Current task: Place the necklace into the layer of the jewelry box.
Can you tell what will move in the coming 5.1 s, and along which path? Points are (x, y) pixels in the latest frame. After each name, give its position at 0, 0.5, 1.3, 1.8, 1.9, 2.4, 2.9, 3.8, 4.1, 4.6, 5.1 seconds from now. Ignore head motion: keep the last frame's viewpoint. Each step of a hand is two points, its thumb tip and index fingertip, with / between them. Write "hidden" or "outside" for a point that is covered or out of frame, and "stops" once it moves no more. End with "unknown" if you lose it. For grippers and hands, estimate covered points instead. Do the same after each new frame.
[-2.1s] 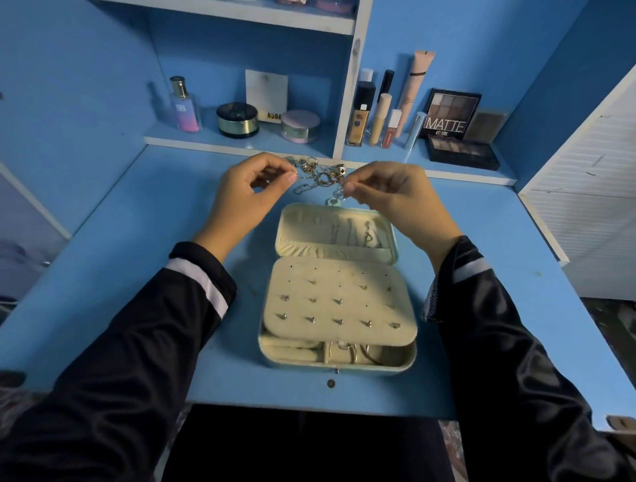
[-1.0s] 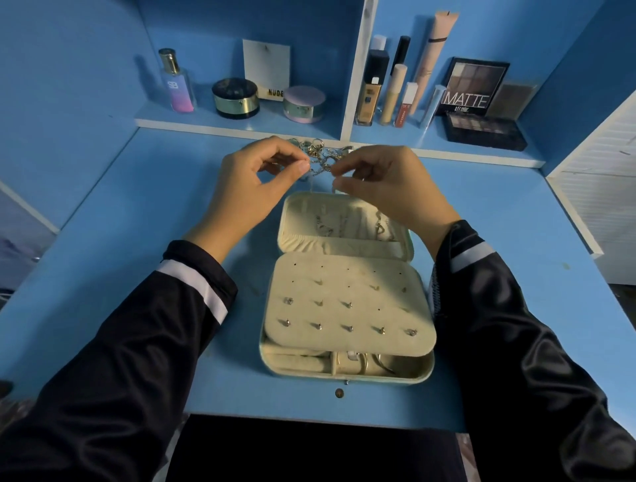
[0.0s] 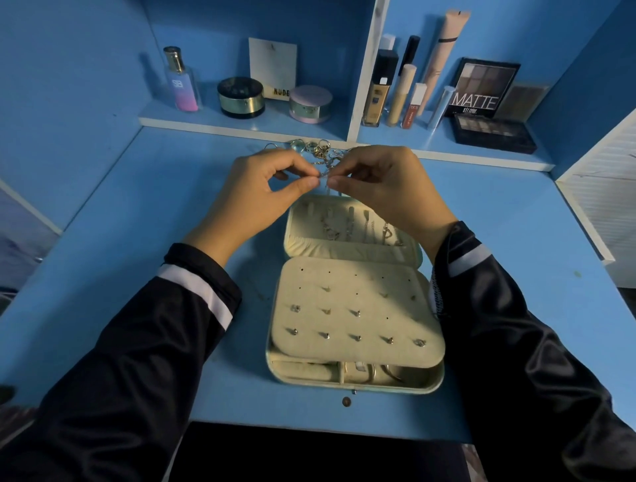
thin silver necklace: (326, 199) (330, 201) (330, 177) (323, 191) (325, 195) (333, 188) (349, 206) (333, 219) (332, 219) (329, 220) (328, 224)
left hand: (315, 178)/(316, 174) (317, 180)/(318, 180) (294, 165)/(296, 162) (319, 159)/(318, 152) (321, 160)/(321, 155) (315, 169)/(316, 163) (315, 185)/(319, 176) (314, 195)/(318, 192) (315, 196)/(319, 192) (312, 201)/(319, 198) (313, 208)/(318, 207)
right hand: (328, 181)/(330, 183) (334, 182)/(338, 184) (361, 174)/(362, 175) (323, 185)/(329, 177) (320, 182)/(325, 175) (337, 169)/(336, 162) (362, 166)/(365, 162) (348, 202)/(343, 201) (348, 201)/(343, 200) (351, 202)/(342, 204) (350, 210)/(342, 209)

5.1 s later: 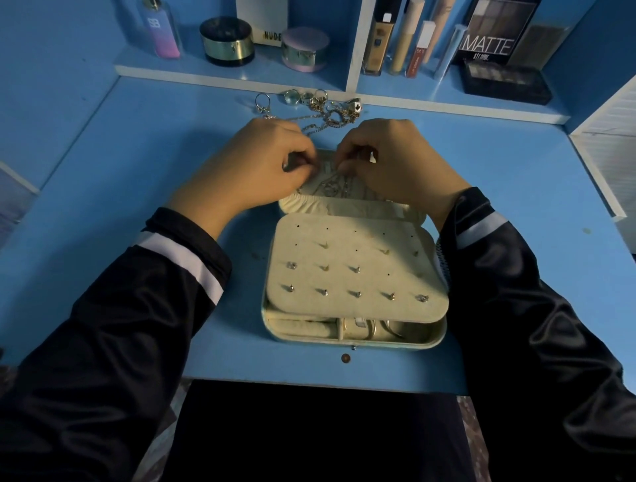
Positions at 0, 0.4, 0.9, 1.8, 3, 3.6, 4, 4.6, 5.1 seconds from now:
left hand: (309, 163)/(315, 163) (304, 159)/(314, 152) (314, 181)/(314, 178) (318, 182)/(317, 180) (321, 190)/(320, 190) (322, 191)/(322, 189) (320, 191)/(322, 190) (317, 193)/(315, 196) (324, 175)/(324, 176)
right hand: (349, 165)/(341, 164) (344, 166)/(337, 162) (337, 176)/(336, 170) (342, 178)/(338, 177) (342, 188)/(334, 191) (339, 177)/(330, 179) (341, 184)/(333, 186) (337, 195)/(333, 196) (347, 176)/(341, 175)

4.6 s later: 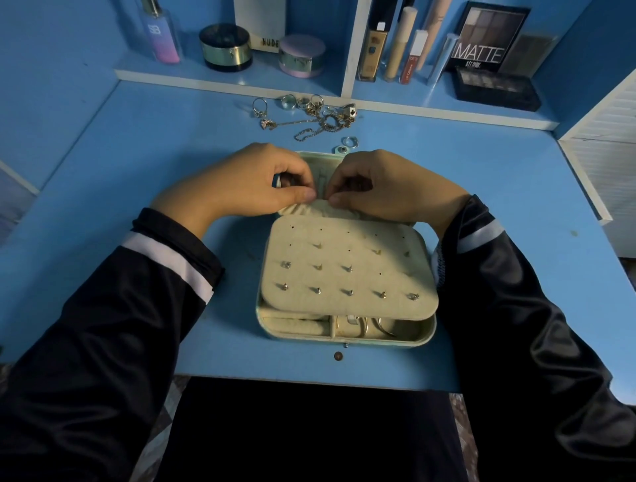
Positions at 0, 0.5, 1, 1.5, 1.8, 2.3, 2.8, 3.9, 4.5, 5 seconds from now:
twisted gold chain necklace: (331, 122) (331, 122) (331, 122) (329, 123) (331, 122) (332, 122) (331, 100) (329, 79) (335, 86) (332, 79)
left hand: (312, 196)/(310, 198) (318, 178)/(318, 179) (303, 113)/(310, 107) (309, 123)/(310, 118) (310, 122)/(312, 117) (311, 120)/(313, 117) (317, 96)/(316, 87) (307, 71)/(306, 71) (299, 74)/(303, 72) (296, 69)/(297, 74)
right hand: (331, 198)/(327, 199) (341, 179)/(336, 178) (354, 122)/(345, 117) (338, 115)/(349, 116) (349, 113)/(348, 117) (351, 111)/(350, 118) (335, 84)/(333, 88) (335, 89)/(333, 81) (344, 79)/(343, 75) (351, 82)/(341, 79)

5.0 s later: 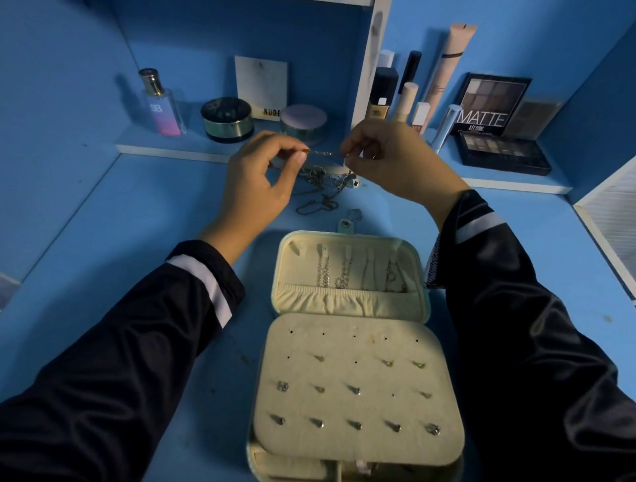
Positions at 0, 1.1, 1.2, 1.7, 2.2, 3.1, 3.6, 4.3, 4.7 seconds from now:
twisted gold chain necklace: (334, 159) (314, 154) (316, 149) (326, 133) (331, 139) (329, 153) (335, 134) (352, 143) (351, 149)
left hand: (296, 149)/(297, 152) (278, 132)/(282, 130) (274, 131)/(277, 130) (274, 136)/(277, 136) (283, 147)/(288, 144) (326, 168)/(326, 162) (306, 167)/(308, 171) (308, 188)/(315, 179) (296, 178)/(298, 177)
right hand: (353, 158)/(343, 155) (329, 172)/(329, 170) (336, 163)/(336, 162) (358, 128)/(355, 129) (351, 124)/(349, 125) (331, 127)/(330, 126) (354, 109)/(354, 111) (364, 105)/(365, 105) (356, 113)/(354, 112)

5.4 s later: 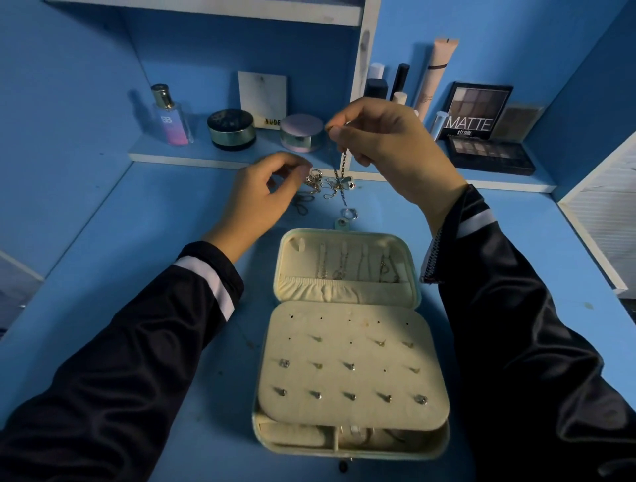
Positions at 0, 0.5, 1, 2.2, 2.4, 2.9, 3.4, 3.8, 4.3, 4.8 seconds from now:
twisted gold chain necklace: (341, 171) (330, 192) (322, 230) (308, 248) (307, 250) (307, 247) (304, 252) (302, 255) (314, 255) (317, 256)
left hand: (304, 168)/(307, 168) (320, 172)/(320, 159) (300, 222)/(307, 210) (287, 234)/(297, 231) (287, 232)/(294, 226) (274, 230)/(285, 224) (273, 228)/(279, 225) (277, 238)/(293, 237) (291, 253)/(302, 248) (299, 270)/(307, 271)
right hand: (333, 132)/(332, 131) (332, 145)/(327, 138) (335, 211)/(328, 201) (327, 234)/(315, 235) (322, 234)/(314, 236) (322, 234)/(313, 233) (325, 234)/(313, 233) (318, 245)/(309, 243) (329, 259)/(323, 255) (338, 250)/(326, 253)

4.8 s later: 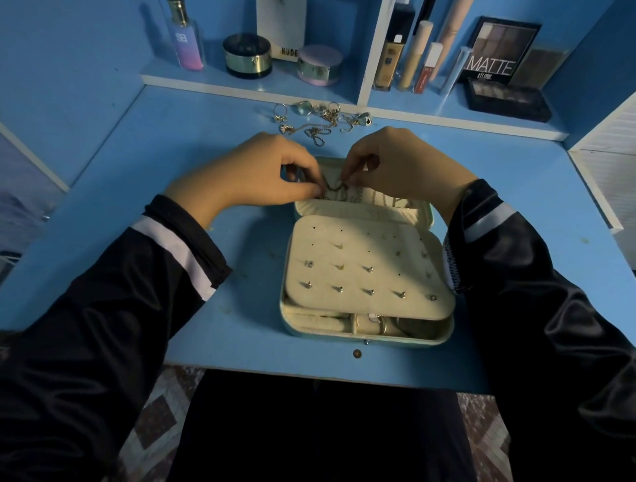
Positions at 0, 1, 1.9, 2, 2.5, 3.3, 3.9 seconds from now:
twisted gold chain necklace: (333, 186) (322, 185) (319, 185) (319, 185) (319, 183) (317, 188) (317, 188)
left hand: (318, 193)/(327, 191) (311, 190)/(317, 186) (311, 193)/(312, 193) (312, 192)/(313, 194) (311, 196)/(313, 196) (303, 130)/(307, 127) (310, 133)/(309, 129)
right hand: (356, 177)/(344, 180) (335, 183)/(331, 184) (333, 189)/(325, 191) (332, 188)/(325, 190) (329, 192)/(324, 195) (343, 138)/(335, 133) (337, 134)/(333, 132)

